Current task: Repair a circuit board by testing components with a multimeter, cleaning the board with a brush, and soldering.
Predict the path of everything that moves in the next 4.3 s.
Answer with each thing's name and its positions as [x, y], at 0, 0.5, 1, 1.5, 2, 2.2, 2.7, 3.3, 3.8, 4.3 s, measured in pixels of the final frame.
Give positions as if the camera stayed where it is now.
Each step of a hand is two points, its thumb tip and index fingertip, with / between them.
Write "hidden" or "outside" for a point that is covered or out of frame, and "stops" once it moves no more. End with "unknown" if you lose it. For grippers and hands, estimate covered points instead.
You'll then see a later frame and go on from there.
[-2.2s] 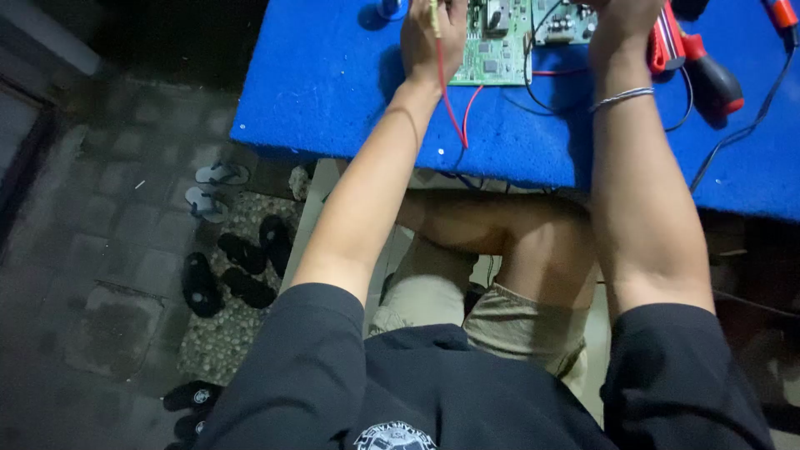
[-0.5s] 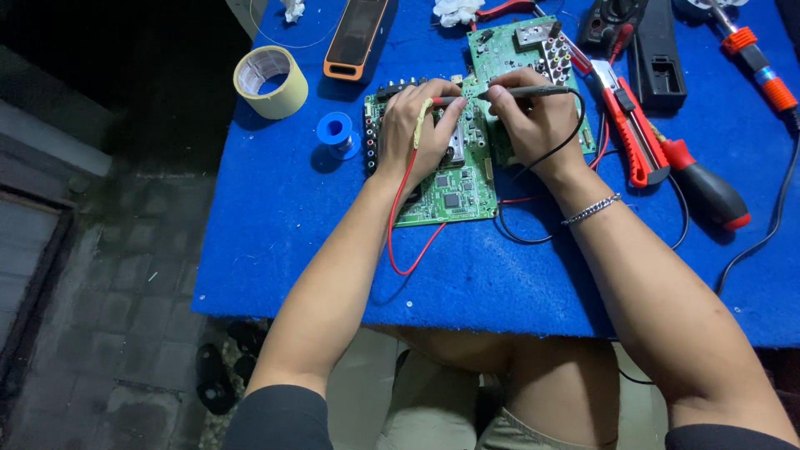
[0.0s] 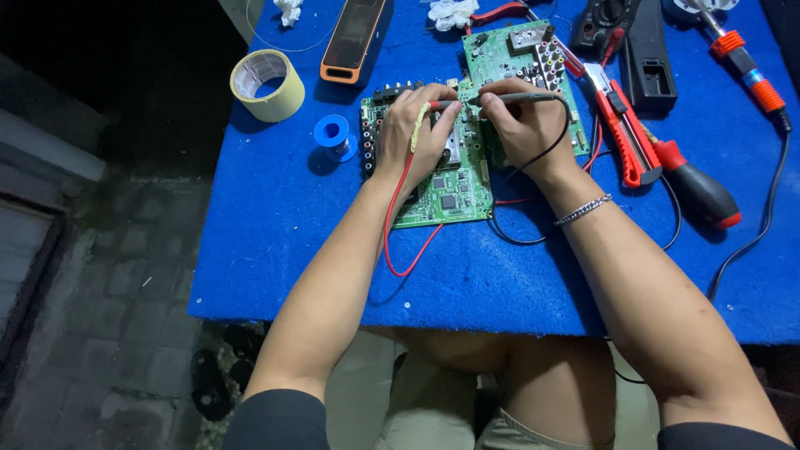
red multimeter probe: [440, 105] [440, 104] [438, 100] [439, 103] [440, 103] [440, 103] [439, 103] [440, 102] [432, 94] [378, 71]
black multimeter probe: [520, 98] [519, 99] [526, 96] [524, 93] [525, 92] [526, 95] [536, 92] [536, 91] [527, 97] [509, 113]
left hand: [458, 105]/[457, 102] [457, 103]/[456, 100] [455, 101]/[454, 99] [458, 104]/[457, 99] [459, 106]/[461, 97] [459, 106]/[461, 98] [460, 103]/[460, 95] [459, 101]/[459, 98] [449, 92]/[450, 90] [394, 61]/[399, 46]
right hand: [484, 94]/[478, 93] [484, 94]/[478, 94] [485, 94]/[479, 94] [488, 87]/[485, 90] [488, 88]/[484, 91] [488, 88]/[483, 93] [486, 92]/[477, 89] [487, 86]/[478, 83] [486, 90]/[481, 95] [483, 100]/[485, 110]

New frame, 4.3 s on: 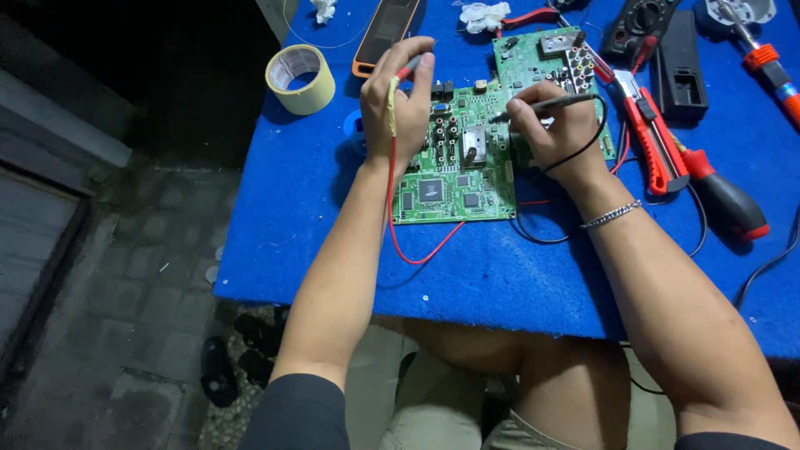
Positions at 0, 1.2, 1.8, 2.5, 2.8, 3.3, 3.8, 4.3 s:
red multimeter probe: [409, 69] [437, 90] [555, 181] stops
black multimeter probe: [550, 105] [532, 111] [563, 119] stops
green circuit board with black jacks: [451, 154] [451, 154] [455, 152] [475, 144] [432, 90] [408, 53] [375, 47] [435, 90]
brush with orange handle: hidden hidden hidden hidden hidden [473, 106] [488, 129] [512, 83]
red utility knife: [651, 138] [651, 138] [651, 138] [651, 138] [615, 85] [644, 139] stops
left hand: [428, 58]/[433, 44] [440, 87]/[445, 55] [457, 111]/[406, 79] [457, 80]/[444, 53] [419, 59]/[399, 10] [403, 50]/[380, 8] [327, 34]/[319, 20] [395, 53]/[396, 29]
right hand: [511, 100]/[512, 111] [528, 97]/[507, 84] [612, 98]/[633, 78] [608, 99]/[625, 82] [609, 92]/[625, 71] [512, 111]/[502, 88] [493, 138]/[483, 116] [540, 80]/[529, 89]

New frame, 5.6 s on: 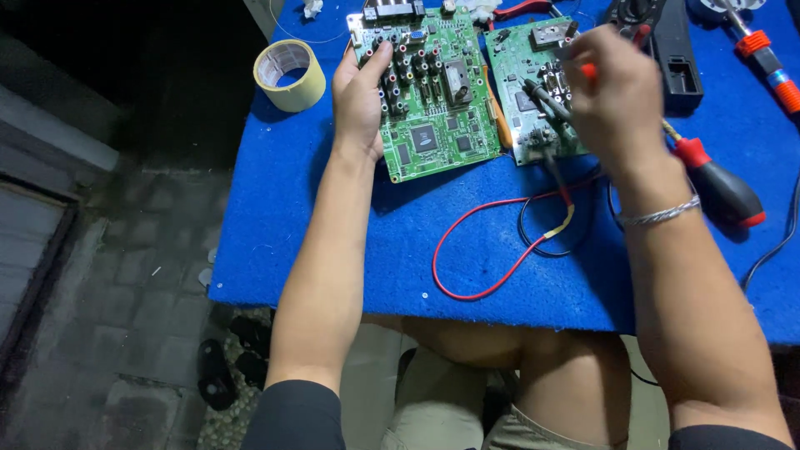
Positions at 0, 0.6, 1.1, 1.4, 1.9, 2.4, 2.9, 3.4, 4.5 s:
green circuit board with black jacks: [428, 90] [450, 87] [448, 86] [447, 87] [445, 90] [445, 90] [442, 94] [447, 89] [428, 86]
red utility knife: [590, 75] [526, 138] [528, 141] [526, 142] [524, 142] [526, 139] [525, 143] [534, 148] [542, 100]
left hand: [388, 45]/[387, 26] [418, 42]/[409, 19] [411, 49]/[406, 32] [410, 50]/[399, 27] [407, 52]/[402, 37] [402, 53]/[396, 50] [400, 56]/[392, 52] [393, 57]/[387, 52] [376, 57]/[383, 54]
right hand: [571, 67]/[569, 64] [482, 113]/[482, 104] [486, 118]/[485, 110] [485, 116]/[485, 108] [482, 119]/[482, 110] [483, 117]/[481, 114] [480, 119]/[479, 117] [486, 130]/[485, 121] [522, 91]/[521, 85]

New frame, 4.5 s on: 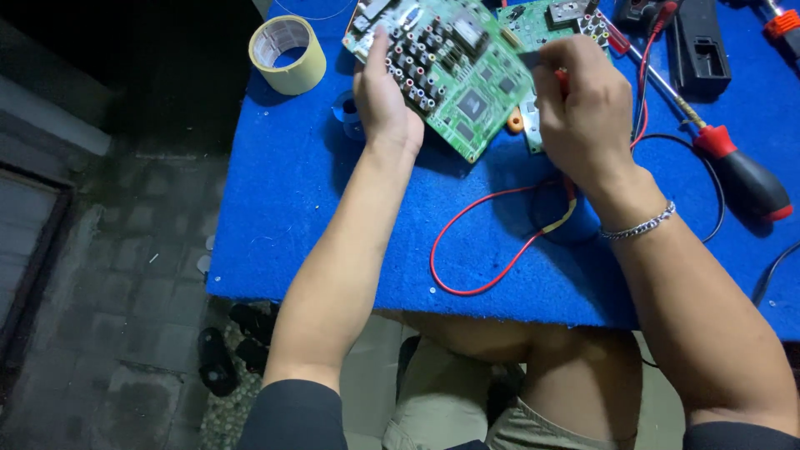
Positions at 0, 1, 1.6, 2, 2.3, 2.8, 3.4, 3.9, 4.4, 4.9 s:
green circuit board with black jacks: [438, 65] [445, 62] [450, 64] [459, 66] [457, 73] [459, 118] [465, 135] stops
red utility knife: [561, 81] [550, 134] [549, 135] [550, 127] [555, 122] [662, 114] [669, 126] stops
left hand: [382, 32]/[388, 30] [399, 39]/[381, 47] [405, 35]/[386, 18] [413, 29]/[398, 12] [413, 26]/[403, 8] [427, 55]/[423, 44] [469, 77]/[440, 40] [463, 69]/[457, 48] outside outside
right hand: [541, 71]/[540, 64] [494, 118]/[487, 109] [493, 114]/[488, 106] [486, 107]/[475, 110] [493, 95]/[484, 97] [597, 61]/[601, 56] [576, 75]/[597, 38] [596, 61]/[604, 44] [600, 63]/[615, 40] [613, 56]/[629, 12]

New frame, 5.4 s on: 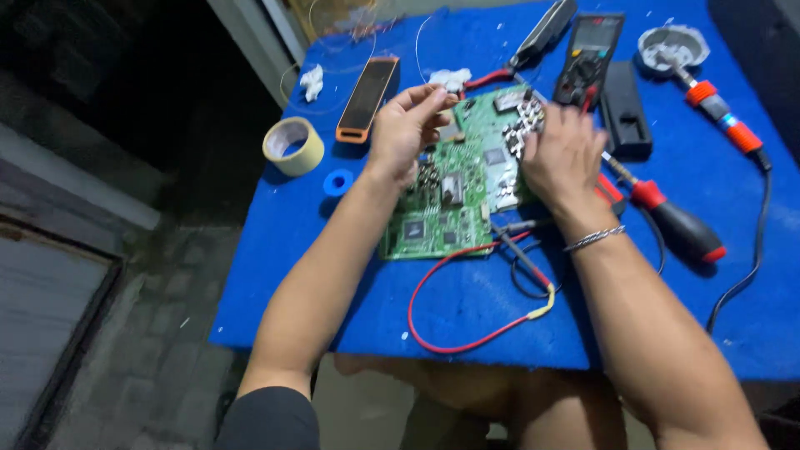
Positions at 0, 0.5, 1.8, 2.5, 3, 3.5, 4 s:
thin strand of solder wire: [419, 60] [402, 99] [315, 117] [322, 119] [320, 152] [316, 156] [333, 167]
orange soldering iron: [715, 109] [715, 109] [703, 105] [712, 109] [706, 74] [614, 109] [473, 162]
left hand: [445, 92]/[445, 88] [437, 135]/[435, 129] [351, 152]/[349, 158] [346, 156]/[346, 164] [328, 147]/[329, 153] [342, 170]/[341, 173] [356, 163]/[351, 163]
right hand: [530, 132]/[543, 105] [461, 147]/[456, 140] [767, 136]/[724, 96] [748, 128]/[717, 108] [735, 113]/[729, 110] unknown

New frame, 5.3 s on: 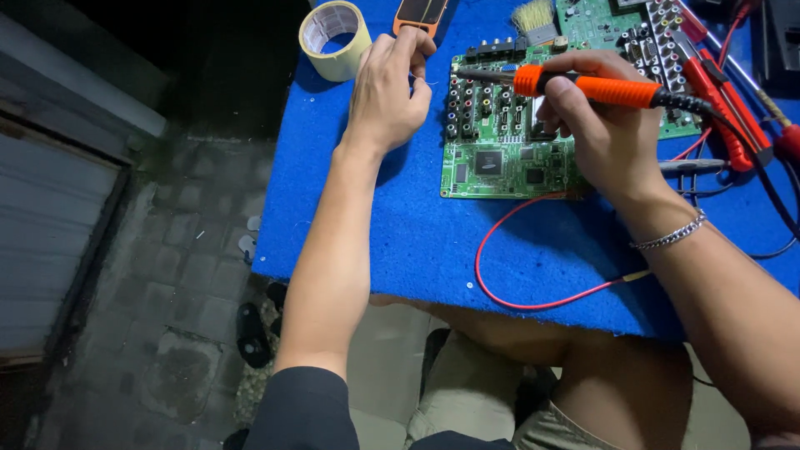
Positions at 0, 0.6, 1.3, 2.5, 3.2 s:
thin strand of solder wire: [410, 72] [409, 66] [385, 42] [446, 19] [443, 15]
orange soldering iron: [569, 85] [576, 78] [548, 55] [602, 47] [598, 54]
blue solder spool: hidden hidden [482, 119] [591, 88] [584, 92]
left hand: [415, 86]/[428, 58] [409, 64]/[416, 53] [459, 74]/[457, 58] [501, 88]/[507, 81] [499, 87]/[506, 81]
right hand: [551, 82]/[547, 68] [559, 78]/[556, 61] [501, 125]/[529, 37] [613, 109]/[576, 30] [588, 75]/[575, 32]

